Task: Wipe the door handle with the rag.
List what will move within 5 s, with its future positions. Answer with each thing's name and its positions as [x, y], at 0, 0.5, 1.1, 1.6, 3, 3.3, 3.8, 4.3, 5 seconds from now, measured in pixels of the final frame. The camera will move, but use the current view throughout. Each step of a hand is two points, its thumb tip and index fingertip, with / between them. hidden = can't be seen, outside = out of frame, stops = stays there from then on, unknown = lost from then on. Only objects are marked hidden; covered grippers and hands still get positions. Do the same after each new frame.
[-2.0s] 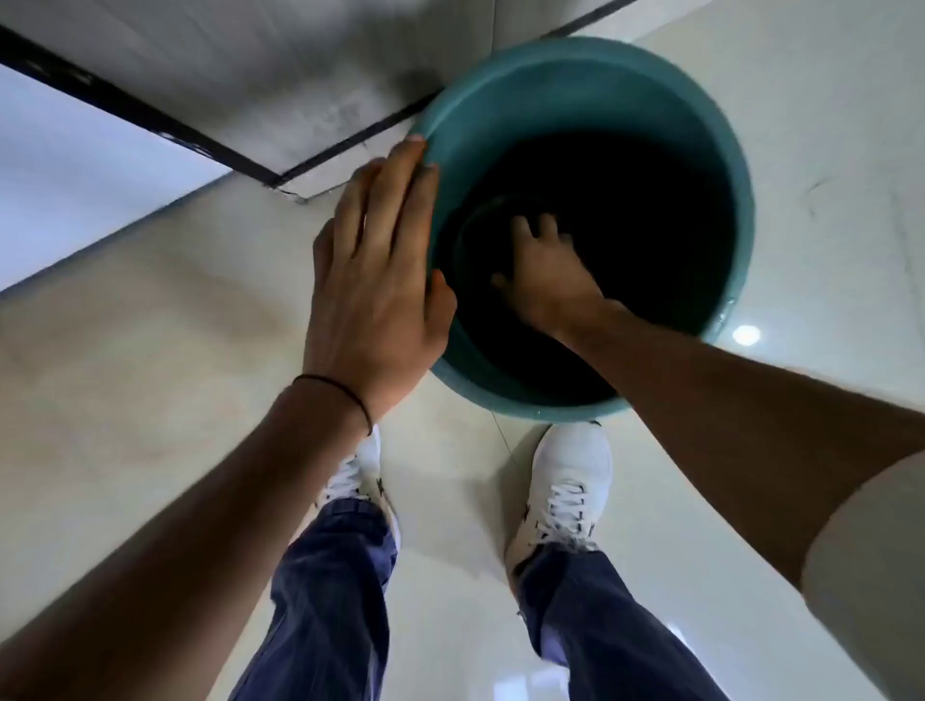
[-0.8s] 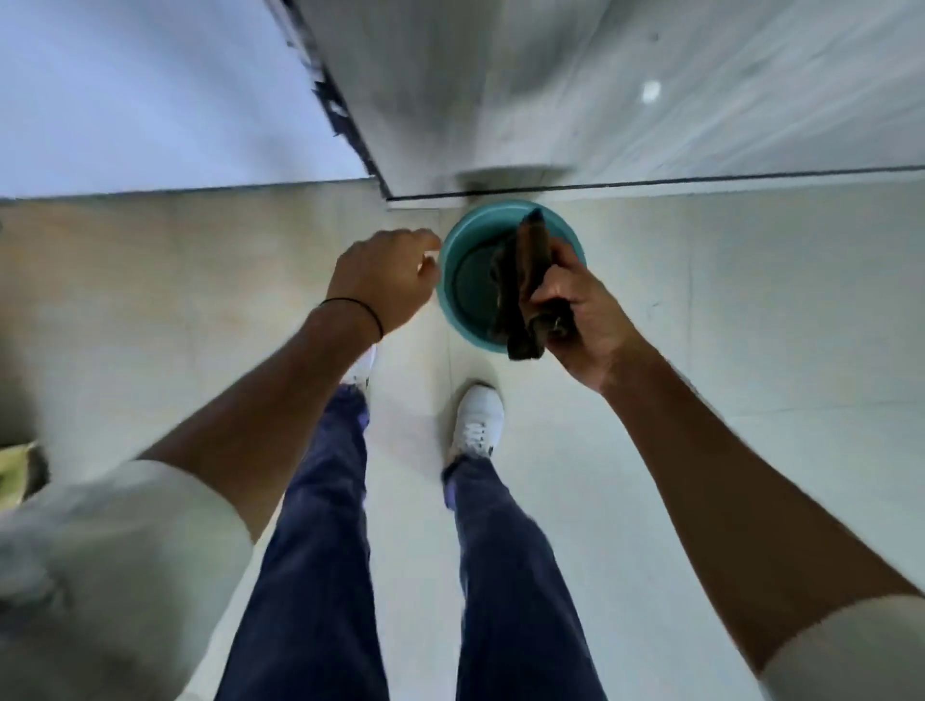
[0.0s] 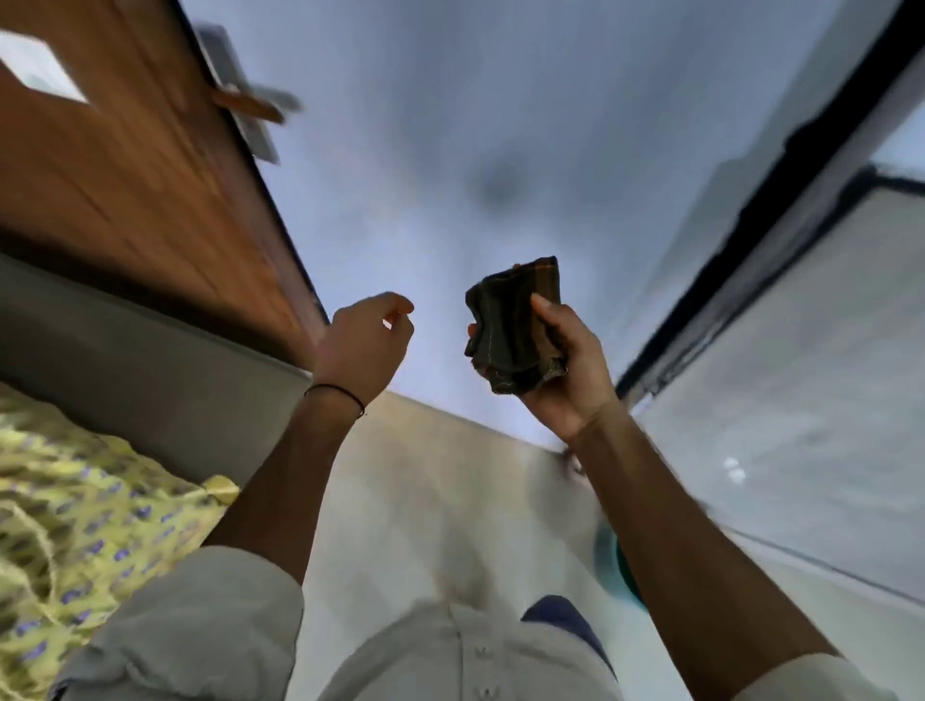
dark brown folded rag: [515, 325] [338, 122] [264, 95] [235, 94] [230, 98] [244, 106] [229, 100] [210, 79] [231, 90]
left hand: [401, 317]/[414, 309] [239, 154]/[247, 140] [180, 86]/[120, 42] [187, 97]/[137, 49] stops
right hand: [531, 302]/[501, 286] [318, 111]/[334, 72] [266, 115]/[263, 82] [246, 108]/[242, 82] [246, 109]/[245, 90] [262, 121]/[255, 95] [247, 117]/[242, 92] [211, 84]/[231, 97] [239, 99]/[231, 85]

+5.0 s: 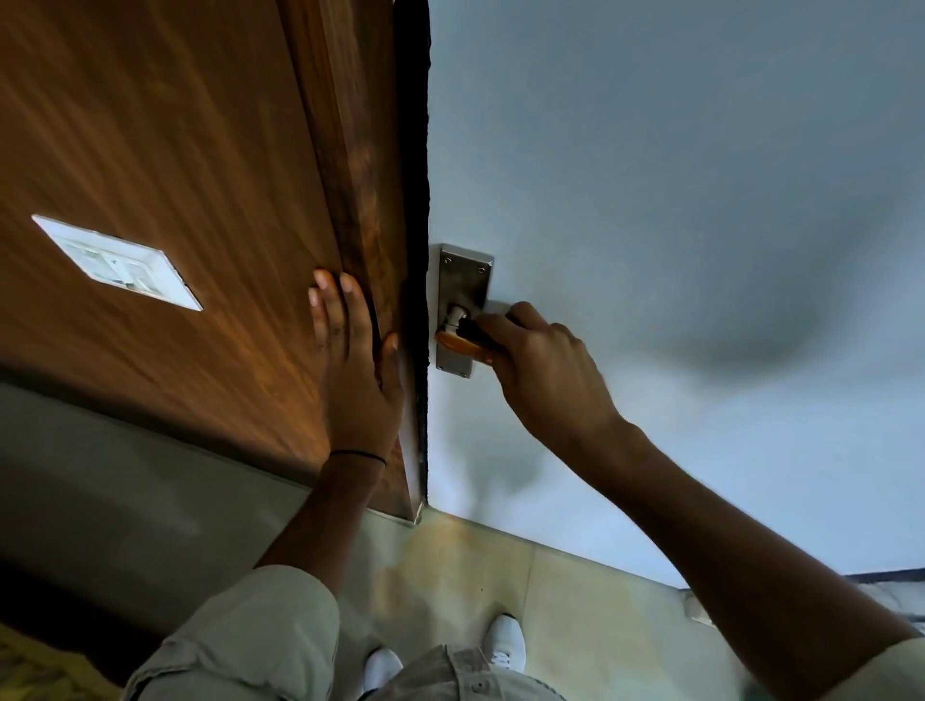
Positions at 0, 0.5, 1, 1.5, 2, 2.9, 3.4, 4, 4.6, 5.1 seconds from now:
dark brown folded rag: [480, 331] [484, 335] [508, 353] [534, 375] [511, 392] [461, 386] [515, 398] [556, 407] [492, 463] [426, 458]
left hand: [392, 331]/[337, 279] [390, 330]/[337, 280] [392, 330]/[335, 280] [394, 332]/[341, 283] [397, 330]/[340, 284] [391, 333]/[336, 282] [392, 333]/[335, 281] [395, 330]/[338, 284] [438, 424]/[456, 432] [422, 431]/[421, 411]
right hand: [497, 346]/[476, 320] [501, 344]/[477, 325] [542, 380]/[508, 337] [557, 400]/[528, 358] [538, 394]/[533, 365] [477, 385]/[465, 348] [542, 400]/[525, 345] [582, 398]/[553, 360] [519, 450]/[500, 446] [526, 422]/[532, 416]

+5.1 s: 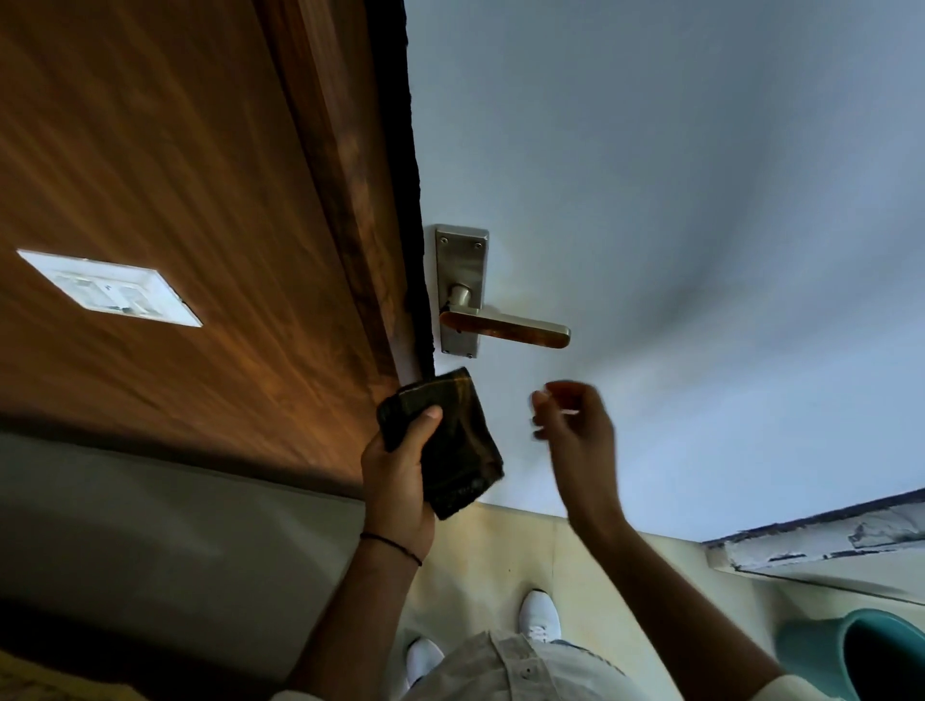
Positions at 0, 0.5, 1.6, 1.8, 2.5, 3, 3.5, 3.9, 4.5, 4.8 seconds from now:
dark brown folded rag: [445, 441] [442, 337] [532, 344] [490, 324] [550, 344] [486, 340] [530, 357] [554, 349] [478, 319] [571, 335]
left hand: [439, 415]/[434, 397] [430, 307]/[412, 295] [515, 336]/[550, 353] [482, 323]/[518, 338] [536, 347]/[574, 359] [463, 333]/[480, 333] [509, 354]/[516, 346] [544, 349]/[578, 355] [484, 309]/[475, 313] [583, 347]/[571, 340]
right hand: [539, 393]/[544, 387] [552, 295]/[537, 323] [559, 299]/[568, 334] [557, 300]/[568, 333] [557, 303]/[577, 336] [567, 281]/[537, 322] [564, 287]/[537, 319] [577, 284]/[540, 321] [580, 286]/[552, 326] [567, 287]/[586, 328]

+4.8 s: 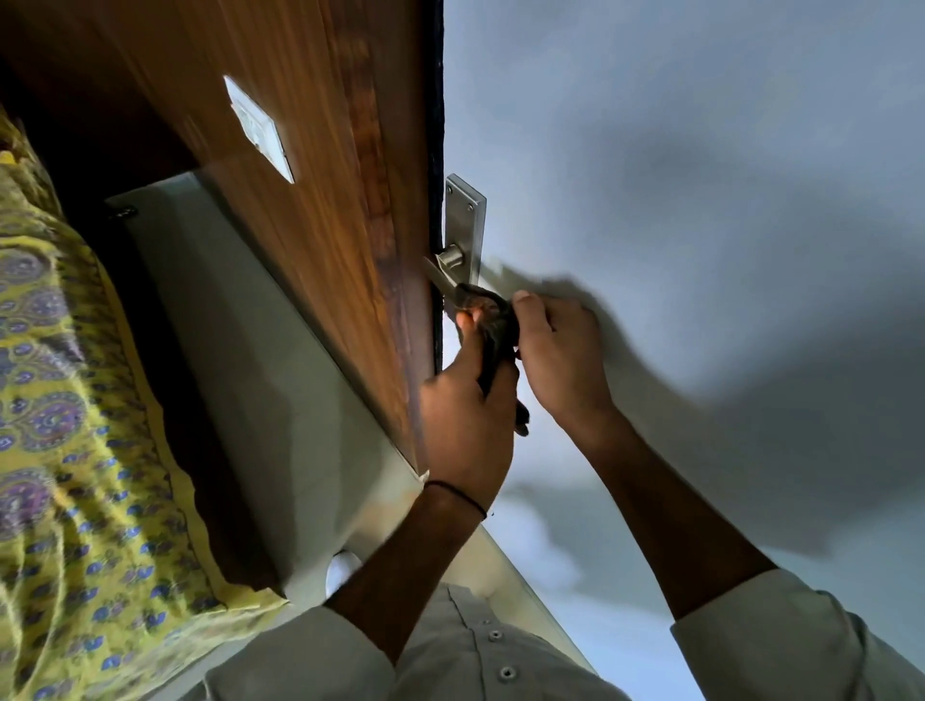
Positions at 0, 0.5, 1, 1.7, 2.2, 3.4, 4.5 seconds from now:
dark brown folded rag: [494, 335] [429, 289] [493, 386] [471, 322] [491, 432] [396, 314] [416, 261]
left hand: [494, 351]/[498, 343] [422, 264]/[423, 274] [473, 362]/[488, 363] [478, 325]/[488, 324] [475, 413]/[483, 407] [387, 296]/[407, 294] [422, 261]/[414, 248]
right hand: [527, 293]/[522, 343] [523, 296]/[486, 328] [527, 297]/[489, 313] [526, 303]/[504, 334] [524, 305]/[489, 319] [463, 343]/[469, 303] [503, 299]/[495, 353]

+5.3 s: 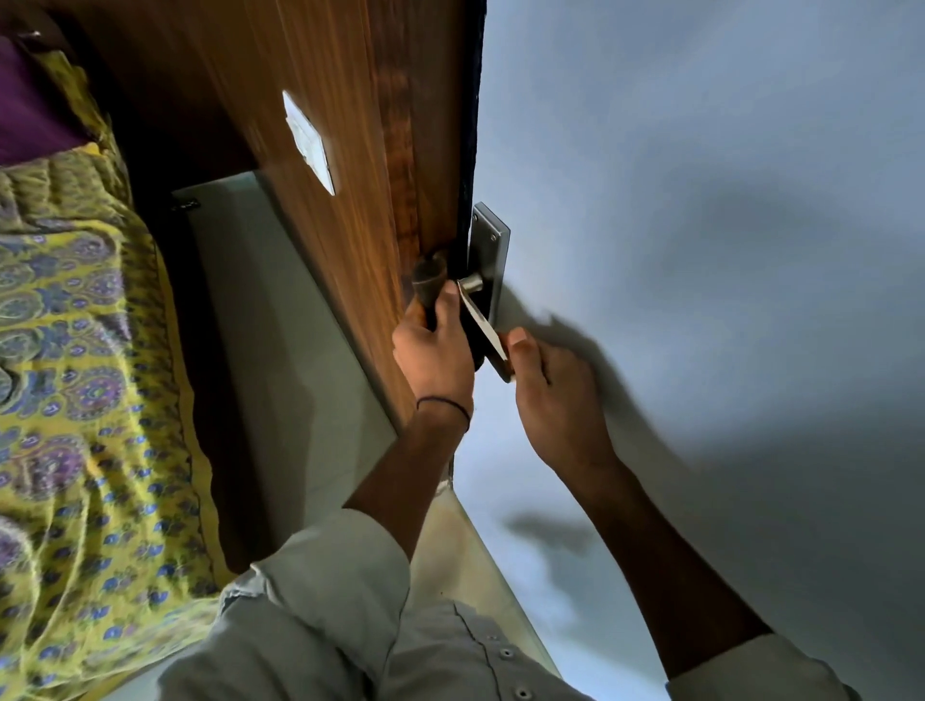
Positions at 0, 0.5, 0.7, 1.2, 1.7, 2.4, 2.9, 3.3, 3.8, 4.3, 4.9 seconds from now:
dark brown folded rag: [437, 289] [461, 338] [438, 288] [457, 324] [499, 389] [480, 430] [508, 338] [468, 255] [494, 324] [471, 259] [492, 385]
left hand: [446, 290]/[458, 316] [481, 344]/[498, 368] [451, 299]/[464, 318] [466, 328]/[475, 340] [513, 413]/[519, 383] [466, 396]/[477, 383] [442, 306]/[459, 285] [440, 293]/[445, 293] [443, 295]/[450, 284] stops
right hand: [522, 328]/[516, 376] [523, 330]/[503, 369] [521, 329]/[516, 382] [521, 334]/[510, 382] [563, 308]/[490, 348] [505, 421]/[473, 400] [501, 369]/[500, 344] [466, 275]/[477, 278] [500, 341]/[501, 343] [462, 281]/[477, 277] [512, 365]/[490, 340]

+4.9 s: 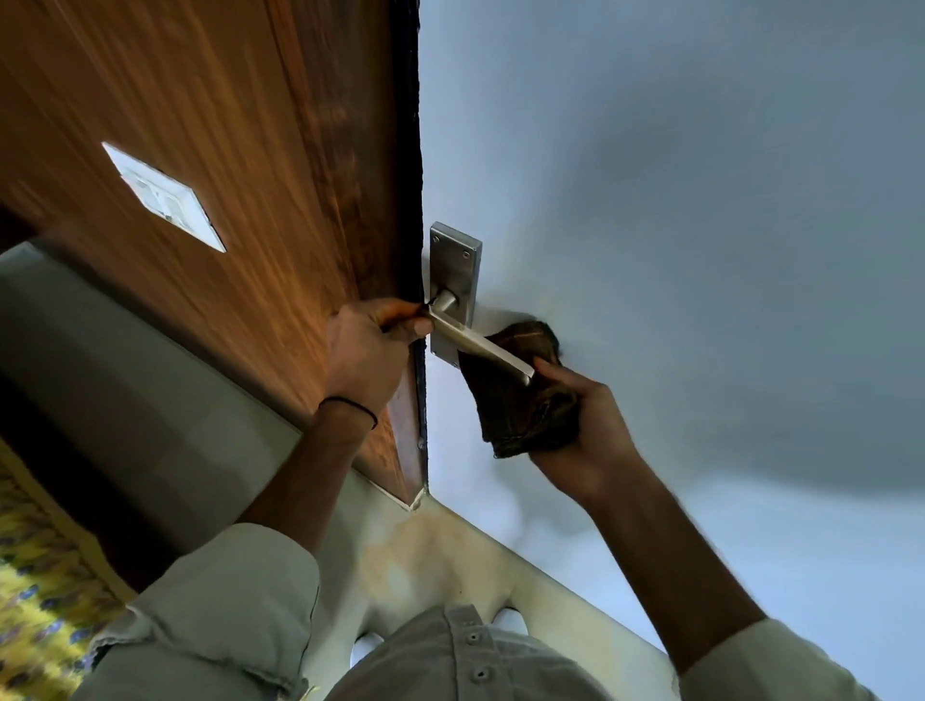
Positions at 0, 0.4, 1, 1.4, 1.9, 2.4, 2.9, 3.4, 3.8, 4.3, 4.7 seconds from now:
dark brown folded rag: [520, 393] [455, 295] [520, 355] [457, 317] [535, 436] [452, 413] [421, 303] [434, 290] [429, 349] [423, 297] [431, 286]
left hand: [424, 322]/[420, 307] [422, 318]/[425, 303] [424, 321]/[423, 306] [417, 323]/[421, 308] [431, 330]/[430, 321] [436, 391]/[450, 373] [414, 291]/[415, 295] [447, 322]/[436, 288] [420, 293]/[428, 311] [440, 339]/[440, 301] [435, 311]/[425, 295]
right hand: [530, 367]/[501, 352] [449, 308]/[455, 325] [526, 370]/[507, 343] [471, 332]/[470, 324] [551, 403]/[526, 390] [499, 403]/[511, 382] [520, 340]/[530, 384] [527, 343]/[526, 381] [530, 337]/[523, 374] [530, 341]/[517, 372] [533, 345]/[525, 377]

